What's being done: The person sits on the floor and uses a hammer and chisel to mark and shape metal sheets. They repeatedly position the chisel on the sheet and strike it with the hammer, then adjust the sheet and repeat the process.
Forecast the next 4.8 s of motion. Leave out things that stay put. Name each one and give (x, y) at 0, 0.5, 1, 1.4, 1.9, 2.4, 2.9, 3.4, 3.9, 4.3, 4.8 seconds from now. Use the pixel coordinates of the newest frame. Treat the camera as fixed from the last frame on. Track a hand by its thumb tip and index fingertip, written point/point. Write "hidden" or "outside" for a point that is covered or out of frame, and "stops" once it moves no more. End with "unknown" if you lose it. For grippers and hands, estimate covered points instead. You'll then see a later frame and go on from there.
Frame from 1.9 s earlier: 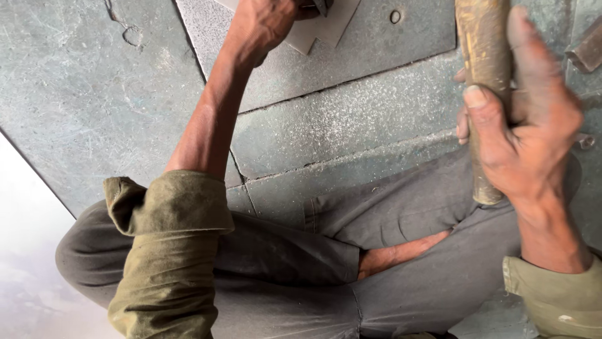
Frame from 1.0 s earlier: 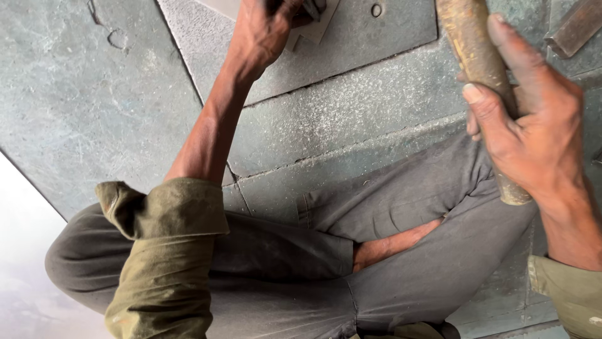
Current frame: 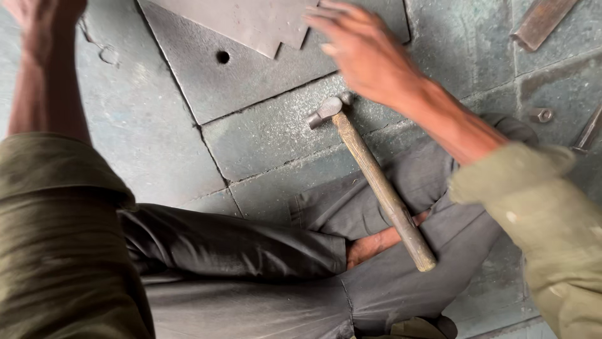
ball-peen hammer with wooden handle: (374, 174) (374, 174) (374, 174) (373, 168) (361, 158) (363, 162) (365, 158) (350, 163) (353, 163) (356, 163) (350, 169)
notched grey metal sheet: (249, 19) (230, 41) (235, 9) (246, 72) stops
thick tapered steel chisel: hidden hidden hidden (355, 152) (355, 156) (359, 158) (363, 155) (351, 186) (352, 185) (356, 187) (349, 189)
flat steel chisel: hidden hidden hidden outside (388, 120) (377, 121) (386, 111) (427, 136) (358, 124) (360, 127) (359, 109)
left hand: (146, 7)/(143, 7) (134, 41)/(134, 43) (178, 49)/(165, 61) (370, 153)/(366, 161) (376, 152)/(357, 149) (382, 153)/(359, 148) (384, 151)/(359, 141) (375, 177)/(372, 171) (380, 191)/(367, 180) (381, 194)/(366, 181) (369, 197)/(373, 196)
right hand: (345, 40)/(326, 20) (430, 42)/(433, 33) (587, 103)/outside (599, 116)/(590, 118) (375, 126)/(375, 110) (362, 124)/(364, 110) (371, 117)/(373, 104) (421, 147)/(424, 135) (357, 142)/(348, 127) (366, 158)/(360, 141) (368, 135)/(374, 123)

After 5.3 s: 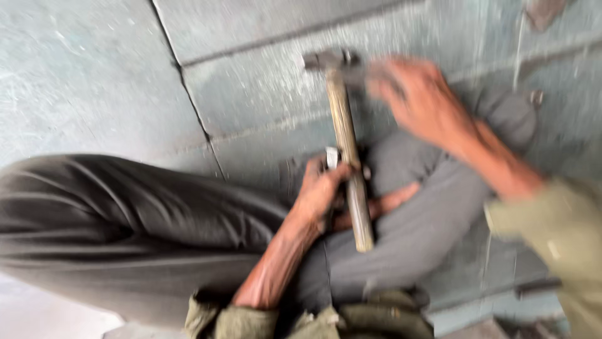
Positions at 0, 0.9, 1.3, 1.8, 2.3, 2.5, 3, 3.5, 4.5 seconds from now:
ball-peen hammer with wooden handle: (345, 137) (356, 117) (357, 109) (357, 123) (352, 125) (335, 119) outside (396, 44) (350, 131)
thick tapered steel chisel: (332, 158) (332, 152) (334, 151) (336, 153) (342, 150) (322, 129) (161, 112) (120, 74) outside
flat steel chisel: (369, 75) (359, 142) (351, 130) (378, 77) (577, 44) stops
small steel nut: (536, 97) (536, 97) (536, 97) (536, 97) (536, 97) (536, 97) (536, 97) (536, 97) outside
left hand: (356, 160)/(360, 158) (368, 163)/(347, 150) (367, 163)/(346, 145) (372, 162)/(350, 152) (361, 149)/(349, 154) (327, 125)/(312, 133) (199, 71)/(219, 96) (169, 19)/(184, 43) outside
right hand: (376, 84)/(378, 63) (378, 174)/(367, 146) (380, 140)/(359, 129) (403, 117)/(399, 101) (422, 141)/(426, 121) (351, 168)/(366, 127) (430, 95)/(445, 71) (385, 127)/(394, 108) outside

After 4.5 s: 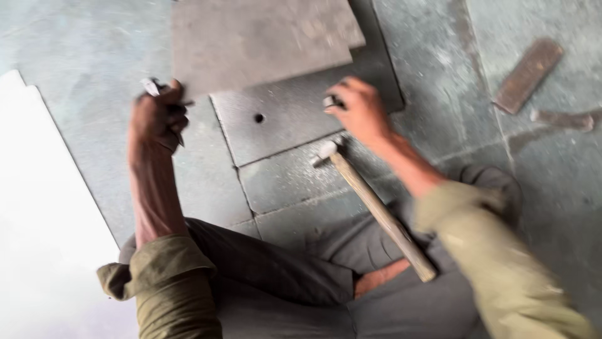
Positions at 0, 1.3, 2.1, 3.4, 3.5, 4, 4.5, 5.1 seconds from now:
ball-peen hammer with wooden handle: (372, 202) (372, 202) (372, 202) (372, 202) (375, 189) (401, 115) (449, 152) (446, 144)
notched grey metal sheet: (263, 38) (219, 73) stops
thick tapered steel chisel: (158, 96) (325, 65) (448, 76) (424, 93) stops
thin pointed steel punch: outside outside hidden hidden (342, 50) (356, 136) (367, 203) (293, 72)
small steel nut: (330, 101) hidden hidden hidden hidden hidden (306, 93) (306, 93)
left hand: (173, 84)/(169, 95) (277, 79)/(276, 68) (335, 95)/(341, 81) unknown
right hand: (336, 109)/(339, 91) (333, 81)/(326, 82) (444, 103)/(444, 90) (352, 171)/(365, 143) (363, 195)/(370, 164) (415, 140)/(424, 98) (439, 169)/(441, 160) (438, 159)/(440, 154)

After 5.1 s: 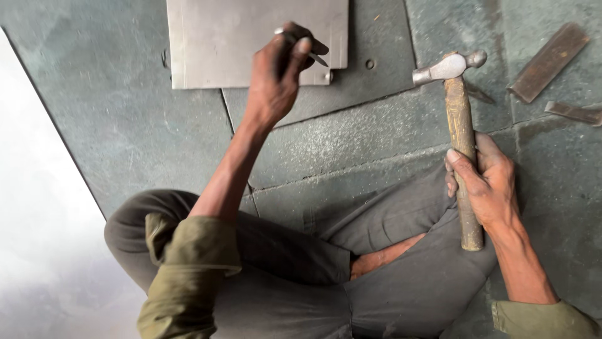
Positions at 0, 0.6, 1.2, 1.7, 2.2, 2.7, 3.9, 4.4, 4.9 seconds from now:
ball-peen hammer with wooden handle: (461, 137) (466, 84) (359, 186) (359, 186) (359, 186) (359, 186) (418, 93) (364, 216) (364, 216)
notched grey metal sheet: (245, 38) (245, 38) (245, 38) (234, 29) (283, 56) (264, 15) (270, 36) (270, 36) (311, 55)
thin pointed steel punch: (303, 48) (335, 46) (302, 33) (296, 128) (282, 89) (265, 39) (327, 60) (301, 28) (276, 42)
left hand: (305, 40)/(310, 45) (332, 64)/(334, 49) (285, 21)/(297, 21) (316, 140)/(312, 129) (343, 127)/(348, 117) (260, 30)/(271, 39) (336, 69)/(330, 62) (278, 14)/(289, 11) (255, 13)/(266, 17)
right hand: (451, 152)/(452, 146) (420, 123)/(418, 70) (371, 137)/(375, 123) (340, 71)/(338, 75) (344, 71)/(343, 85) (363, 56)/(358, 67) (422, 125)/(437, 91) (358, 140)/(363, 143) (397, 66)/(390, 76)

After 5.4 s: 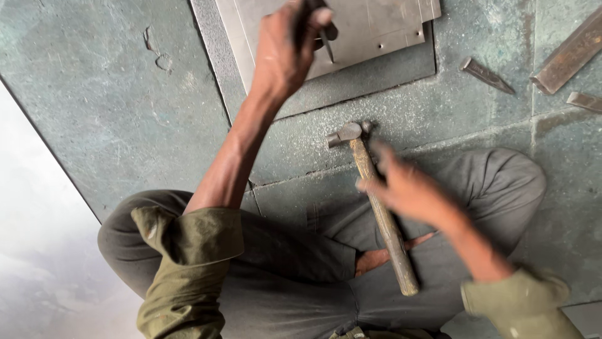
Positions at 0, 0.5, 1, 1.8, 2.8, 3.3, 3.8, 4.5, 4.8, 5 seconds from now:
ball-peen hammer with wooden handle: (378, 202) (467, 73) (442, 161) (442, 161) (440, 169) (506, 81) (390, 235) stops
notched grey metal sheet: (343, 28) (343, 28) (343, 28) outside (286, 4) (286, 4) (286, 4) (387, 27) (393, 31) (395, 48)
thick tapered steel chisel: (487, 75) (485, 59) (483, 46) outside stops
thin pointed steel punch: (325, 38) (352, 38) outside (247, 66) (319, 27) (353, 46) (323, 44) (292, 42) (303, 47) (288, 36)
left hand: (326, 19)/(325, 26) (355, 47)/(351, 34) outside (242, 7)/(244, 23) (322, 8)/(324, 15) (363, 46)/(360, 36) outside (308, 55)/(301, 61) (315, 58)/(308, 64) (300, 24)/(305, 35)
right hand: (368, 165)/(378, 131) (494, 142)/(518, 85) (459, 67)/(486, 41) (443, 67)/(435, 62) (404, 147)/(424, 101) (519, 116)/(546, 83) (393, 119)/(391, 126) (476, 31)/(461, 40) (497, 19)/(479, 22) (414, 96)/(438, 71)

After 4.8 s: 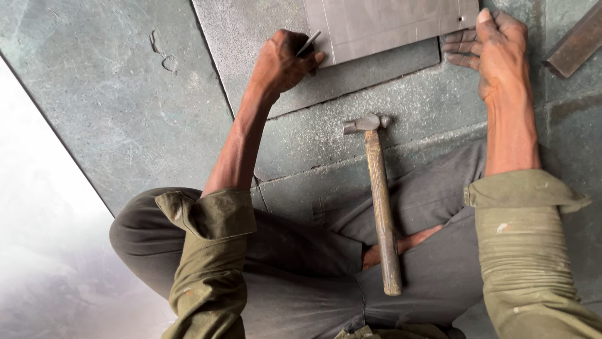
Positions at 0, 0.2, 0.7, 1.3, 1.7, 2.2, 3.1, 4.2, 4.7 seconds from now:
ball-peen hammer with wooden handle: (380, 198) (380, 198) (433, 188) (424, 82) (441, 52) (418, 155) (385, 207) (381, 199) (477, 128)
notched grey metal sheet: (390, 21) (391, 33) (391, 33) (391, 33) (391, 33) (391, 33) (362, 2) (372, 32) (372, 32)
thin pointed steel punch: (308, 44) (293, 32) (332, 41) (341, 30) (349, 19) (333, 21) (253, 54) (342, 37) (341, 39)
left hand: (318, 53)/(312, 60) (304, 20)/(308, 31) (318, 9)/(327, 19) (345, 43)/(338, 44) (358, 39)/(348, 29) outside (275, 22)/(275, 38) (336, 7)/(341, 15) (347, 22)/(346, 30)
right hand: (492, 8)/(474, 12) (413, 83)/(436, 60) (421, 192)/(422, 183) (459, 128)/(471, 108) (459, 127)/(471, 92) (405, 156)/(416, 144) outside (367, 183)/(369, 155) (461, 137)/(464, 128)

